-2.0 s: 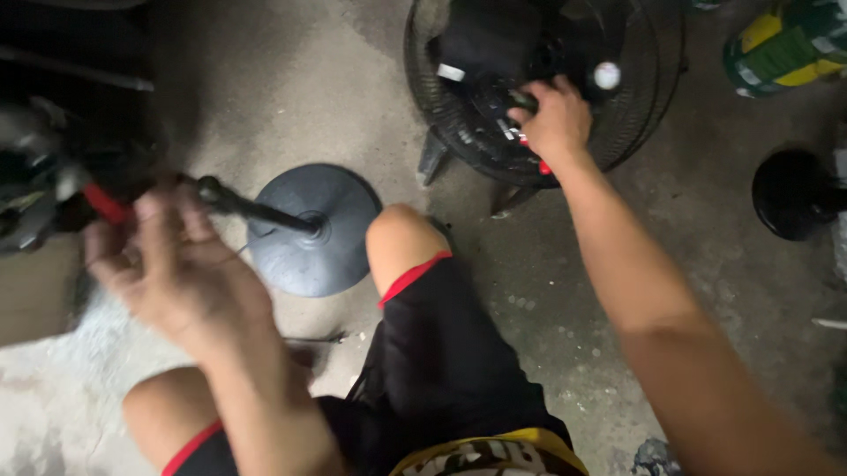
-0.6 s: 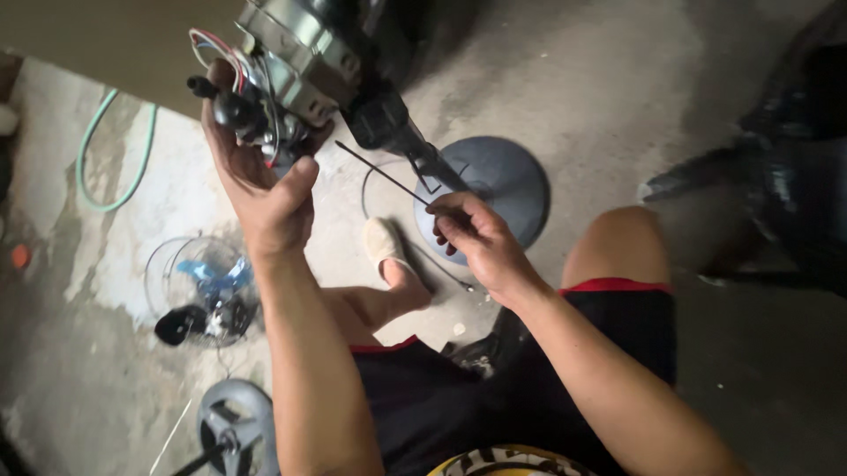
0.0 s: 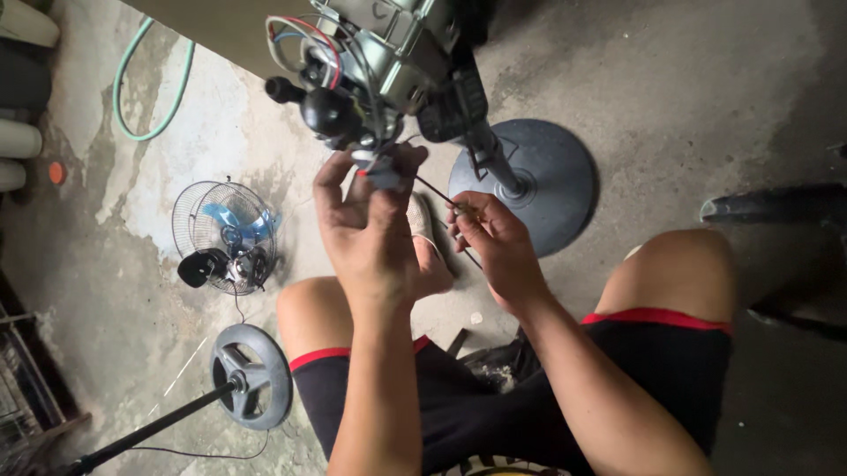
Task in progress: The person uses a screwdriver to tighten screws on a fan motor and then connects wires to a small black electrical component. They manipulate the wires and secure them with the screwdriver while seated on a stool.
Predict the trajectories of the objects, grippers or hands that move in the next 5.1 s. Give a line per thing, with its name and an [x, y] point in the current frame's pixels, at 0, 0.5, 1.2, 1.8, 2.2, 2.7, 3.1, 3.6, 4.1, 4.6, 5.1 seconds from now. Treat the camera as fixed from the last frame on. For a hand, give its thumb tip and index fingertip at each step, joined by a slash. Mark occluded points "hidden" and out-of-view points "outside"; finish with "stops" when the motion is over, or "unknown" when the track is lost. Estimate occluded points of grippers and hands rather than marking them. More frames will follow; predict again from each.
green-handled screwdriver: [453, 205] [437, 205] [431, 202] [424, 191] [414, 187] [404, 169] hidden hidden hidden hidden [646, 220]
black capacitor with red wires: [381, 172] [329, 195] [325, 196] [326, 176] [345, 156] [352, 140] [356, 133] [393, 127] [389, 133] [406, 142] hidden
left hand: [382, 198]/[352, 154] [319, 216]/[316, 177] [319, 217]/[315, 183] [319, 204]/[309, 164] [340, 180]/[325, 150] [342, 168]/[327, 143] [350, 160]/[327, 134] [381, 170]/[335, 132] [340, 140]/[350, 109] [342, 160]/[364, 133] [399, 200]/[410, 194]
right hand: [461, 218]/[453, 204] [442, 216]/[434, 201] [438, 214]/[426, 199] [431, 199]/[418, 188] [419, 193]/[407, 181] [406, 188]/[404, 177] [395, 187]/[401, 169] [402, 171]/[410, 171] [393, 172]/[409, 166] [428, 178]/[428, 169] [641, 208]/[637, 207]

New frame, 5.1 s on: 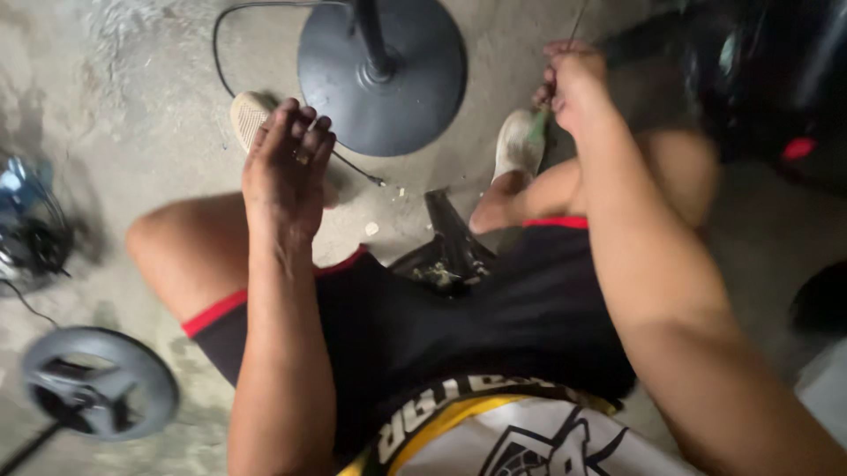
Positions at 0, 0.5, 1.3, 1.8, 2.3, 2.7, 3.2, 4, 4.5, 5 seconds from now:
green-handled screwdriver: [556, 73] hidden hidden hidden [336, 1] outside [313, 93] [280, 43] outside [516, 118]
left hand: [277, 116]/[288, 104] [301, 205]/[310, 192] [354, 163]/[363, 164] [414, 82]/[444, 97] outside [154, 4]/outside outside outside unknown
right hand: [549, 60]/[545, 60] [473, 186]/[479, 186] [443, 114]/[442, 122] [485, 83]/[493, 67] outside outside outside outside outside [480, 95]/[443, 56]

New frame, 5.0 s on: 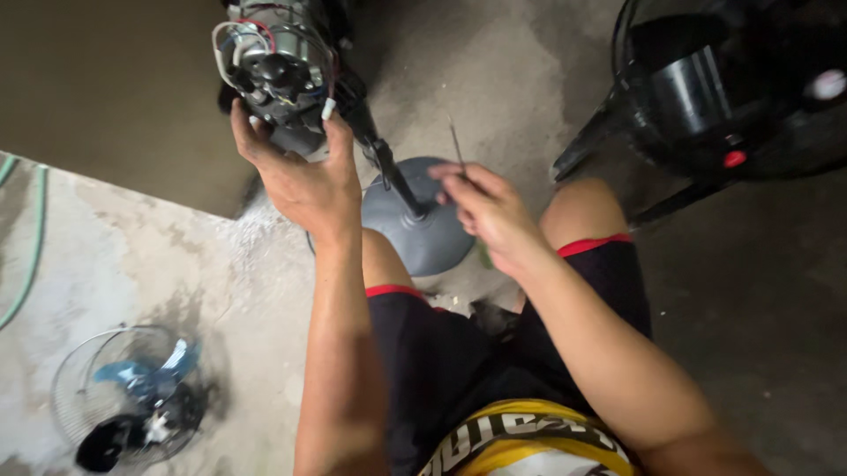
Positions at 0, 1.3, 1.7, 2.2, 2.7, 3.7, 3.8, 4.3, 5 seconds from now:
green-handled screwdriver: [468, 192] [388, 169] [328, 151] [324, 139] [320, 124] hidden hidden [326, 125] [320, 146]
black capacitor with red wires: hidden [291, 117] [278, 146] [256, 121] [279, 120] [268, 119] [272, 115] [240, 129] [229, 126]
left hand: [332, 117]/[235, 107] [289, 134]/[277, 148] [280, 134]/[264, 144] [270, 129]/[251, 134] [274, 133]/[264, 137] [265, 134]/[247, 135] [261, 136]/[240, 135] [256, 136]/[232, 144] [241, 138]/[227, 137]
right hand: [448, 181]/[432, 171] [361, 181]/[354, 172] [309, 187]/[300, 168] [298, 165]/[292, 151] [304, 168]/[307, 160] [292, 159]/[293, 144] [305, 149]/[306, 139] [306, 116]/[301, 118] [294, 107]/[297, 122]

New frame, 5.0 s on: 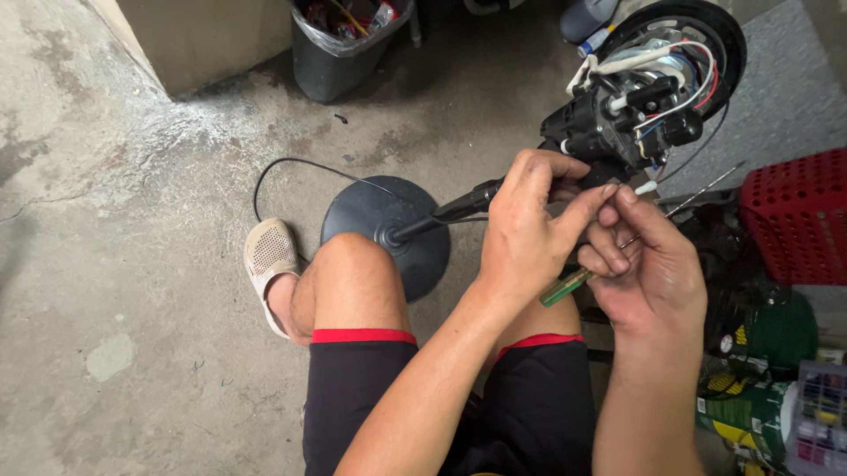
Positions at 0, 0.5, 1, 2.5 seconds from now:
green-handled screwdriver: [633, 241] [627, 240] [619, 249] [702, 349]
black capacitor with red wires: [605, 175] [608, 172] [604, 180] [523, 168]
left hand: [605, 192]/[577, 171] [601, 194]/[590, 163] [594, 205]/[580, 171] [522, 194]/[508, 137]
right hand: [631, 195]/[620, 204] [634, 193]/[623, 203] [622, 203]/[610, 208] [666, 331]/[671, 330]

